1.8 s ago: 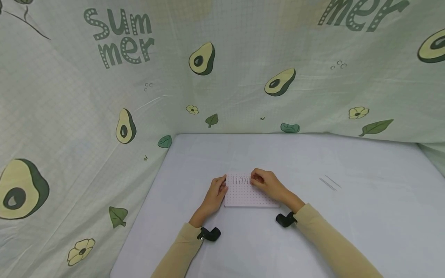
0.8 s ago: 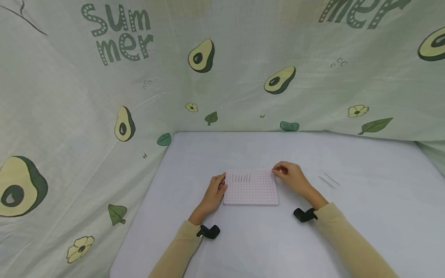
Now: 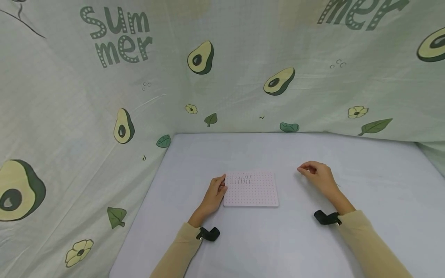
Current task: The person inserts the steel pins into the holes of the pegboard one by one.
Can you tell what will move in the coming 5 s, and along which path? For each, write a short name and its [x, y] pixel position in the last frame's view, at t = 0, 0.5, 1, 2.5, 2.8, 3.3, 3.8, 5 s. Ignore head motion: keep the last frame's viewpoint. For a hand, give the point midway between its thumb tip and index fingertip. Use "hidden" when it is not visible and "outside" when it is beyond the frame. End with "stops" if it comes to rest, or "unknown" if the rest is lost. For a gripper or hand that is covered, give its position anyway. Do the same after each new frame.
right hand: [303, 170] [319, 172] [328, 177] [329, 182] stops

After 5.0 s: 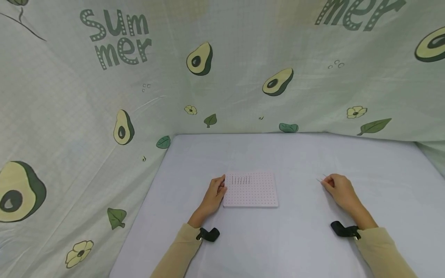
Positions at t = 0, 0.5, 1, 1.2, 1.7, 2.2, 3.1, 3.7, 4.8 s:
steel pin: [323, 182] [323, 178] [321, 174] [319, 177] [297, 177] [276, 175] [255, 179] [252, 179] [251, 180]
right hand: [329, 185] [329, 181] [328, 176] [325, 176] [302, 175] [281, 175] [258, 179] [255, 180] [278, 176]

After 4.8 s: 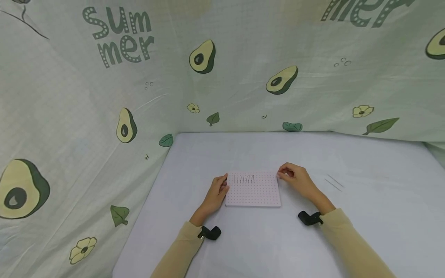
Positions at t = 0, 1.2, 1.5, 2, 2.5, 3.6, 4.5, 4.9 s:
right hand: [281, 175] [325, 175] [333, 178] [338, 182] [338, 186] [339, 189] [340, 188] [343, 182]

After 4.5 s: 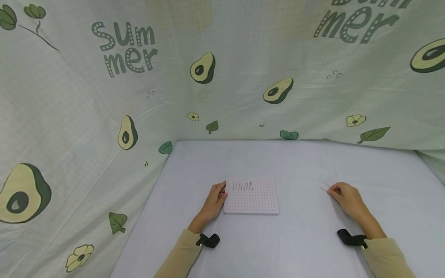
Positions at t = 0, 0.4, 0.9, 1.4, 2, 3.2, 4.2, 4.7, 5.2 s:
steel pin: [327, 191] [330, 185] [326, 181] [310, 181] [284, 180] [258, 185] stops
right hand: [335, 194] [338, 188] [332, 183] [317, 180] [288, 179] [260, 185] [258, 189] [267, 186] [292, 180]

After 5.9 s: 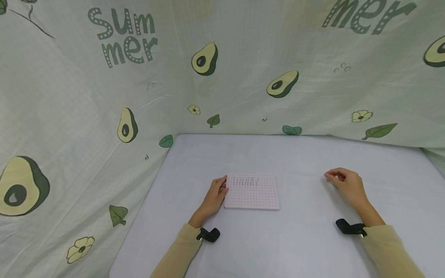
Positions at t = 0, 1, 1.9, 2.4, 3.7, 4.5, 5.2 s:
steel pin: [334, 185] [334, 185] [332, 184] [334, 181] [280, 176] [262, 180] [260, 181]
right hand: [332, 175] [340, 183] [338, 186] [341, 182] [285, 174] [266, 181] [264, 182]

